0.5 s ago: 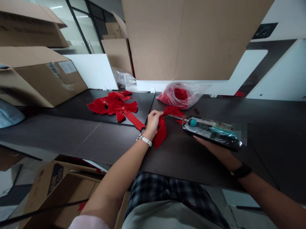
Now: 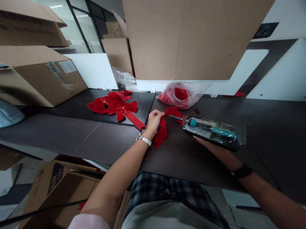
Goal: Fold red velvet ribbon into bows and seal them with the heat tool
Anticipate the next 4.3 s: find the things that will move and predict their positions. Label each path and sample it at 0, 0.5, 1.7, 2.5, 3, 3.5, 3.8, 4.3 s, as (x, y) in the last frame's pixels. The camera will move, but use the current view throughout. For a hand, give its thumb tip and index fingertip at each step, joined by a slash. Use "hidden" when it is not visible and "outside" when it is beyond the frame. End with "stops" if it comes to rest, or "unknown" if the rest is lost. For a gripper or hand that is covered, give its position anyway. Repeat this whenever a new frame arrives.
teal heat tool on black stand: hidden (220, 128) (226, 122) (227, 122) (228, 122) (228, 123) (227, 122) (231, 122)
red velvet bow: (165, 118) (157, 113) (170, 120) (171, 121) (171, 121) (171, 122) (171, 122) (171, 113)
left hand: (163, 113)/(160, 117) (154, 109)/(152, 111) (168, 122)/(167, 123) (168, 124)/(166, 122) (168, 124)/(165, 123) (168, 124)/(165, 123) (169, 125)/(166, 124) (168, 110)/(169, 111)

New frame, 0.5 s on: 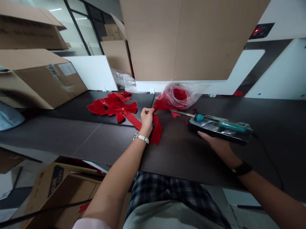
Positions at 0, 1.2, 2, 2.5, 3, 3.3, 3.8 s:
teal heat tool on black stand: (219, 127) (225, 121) (226, 121) (226, 122) (226, 122) (226, 122) (229, 121)
red velvet bow: (156, 113) (170, 120) (170, 121) (170, 122) (171, 122) (171, 122) (170, 113)
left hand: (154, 109)/(152, 112) (167, 122)/(167, 123) (168, 124)/(166, 123) (168, 124)/(165, 124) (168, 124)/(165, 124) (169, 126)/(166, 124) (167, 110)/(169, 111)
right hand: (197, 130)/(202, 120) (206, 122)/(210, 117) (206, 122)/(211, 117) (206, 122)/(212, 117) (206, 122)/(211, 118) (206, 122)/(211, 118) (209, 121)/(213, 117)

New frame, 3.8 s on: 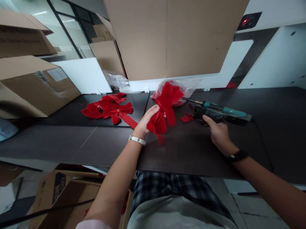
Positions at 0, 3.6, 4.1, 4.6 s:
teal heat tool on black stand: (221, 114) hidden (242, 115) (237, 112)
red velvet bow: (118, 111) (121, 111) (129, 112) (152, 116)
left hand: (160, 108)/(162, 109) (123, 108)/(122, 107) unknown

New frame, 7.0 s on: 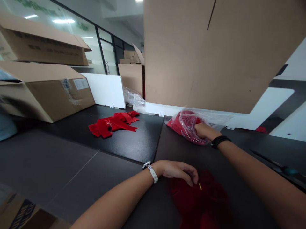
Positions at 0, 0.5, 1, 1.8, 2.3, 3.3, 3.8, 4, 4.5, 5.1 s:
red velvet bow: (199, 192) (200, 192) (200, 192) (210, 186) stops
short red velvet strip: hidden (198, 125) (203, 118) (224, 139) (218, 139) (225, 140) (220, 140) (218, 139) (216, 140) (211, 138)
left hand: (195, 190)/(195, 183) (194, 189)/(194, 183) (195, 189)/(195, 183) (234, 142)/(220, 144) (215, 136)/(205, 145) (225, 147)/(215, 142) (220, 143)/(207, 137) (218, 140)/(205, 138) (217, 141)/(208, 140) (214, 140)/(204, 140)
right hand: (193, 132)/(195, 133) (204, 121)/(200, 121) (208, 116)/(204, 117) (228, 139)/(234, 138) (222, 141)/(217, 140) (223, 145)/(224, 147) (221, 147)/(219, 143) (217, 146)/(216, 146) (215, 145)/(214, 141) (210, 145)/(204, 141)

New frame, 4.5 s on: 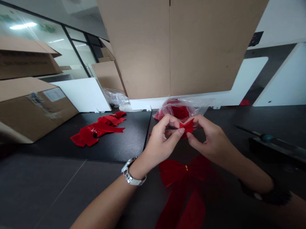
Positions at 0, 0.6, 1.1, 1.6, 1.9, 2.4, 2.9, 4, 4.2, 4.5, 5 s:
short red velvet strip: (186, 128) (184, 125) (179, 122) (177, 123) (176, 124) (187, 131) (188, 130) (187, 131) (186, 133) (187, 141) (190, 126)
left hand: (185, 129)/(179, 129) (184, 128)/(177, 129) (180, 125)/(174, 127) (175, 123)/(169, 126) (175, 123)/(168, 125) (186, 129)/(182, 128) (189, 132)/(183, 129) (188, 131)/(182, 130) (188, 132)/(183, 131) (189, 139)/(186, 134) (191, 136)/(185, 135)
right hand: (188, 133)/(186, 129) (186, 132)/(180, 130) (183, 131)/(181, 132) (181, 135)/(181, 140) (179, 137)/(179, 138) (186, 130)/(188, 131) (186, 129)/(189, 126) (190, 125)/(190, 122) (193, 122)/(188, 121) (188, 134)/(187, 136) (189, 123)/(195, 126)

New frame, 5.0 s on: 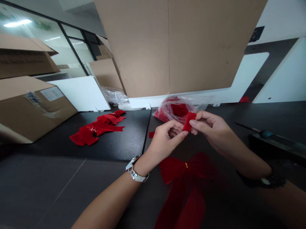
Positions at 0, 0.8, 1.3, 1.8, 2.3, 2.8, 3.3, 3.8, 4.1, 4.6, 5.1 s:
red velvet bow: (186, 171) (187, 172) (183, 148) (181, 147) (180, 141) (179, 139) (178, 139) (189, 141) (186, 139) (169, 141) (172, 136)
short red velvet strip: (189, 123) (189, 121) (184, 133) (183, 133) (181, 129) (181, 127) (180, 128) (179, 131) (178, 132) (176, 135) (178, 131)
left hand: (191, 133)/(185, 132) (191, 174)/(182, 161) (180, 147)/(182, 140) (181, 144)/(178, 138) (184, 136)/(178, 132) (183, 139)/(175, 131) (184, 140)/(176, 131) (181, 140)/(185, 132) (181, 138)/(181, 135) (177, 131)/(172, 132) (179, 133)/(170, 133)
right hand: (188, 120)/(195, 123) (187, 124)/(192, 128) (183, 135)/(190, 137) (184, 135)/(190, 137) (180, 134)/(187, 138) (180, 128)/(183, 130) (180, 126)/(183, 131) (180, 128)/(182, 126) (184, 127)/(182, 127) (179, 143)/(178, 140) (178, 133)/(183, 136)

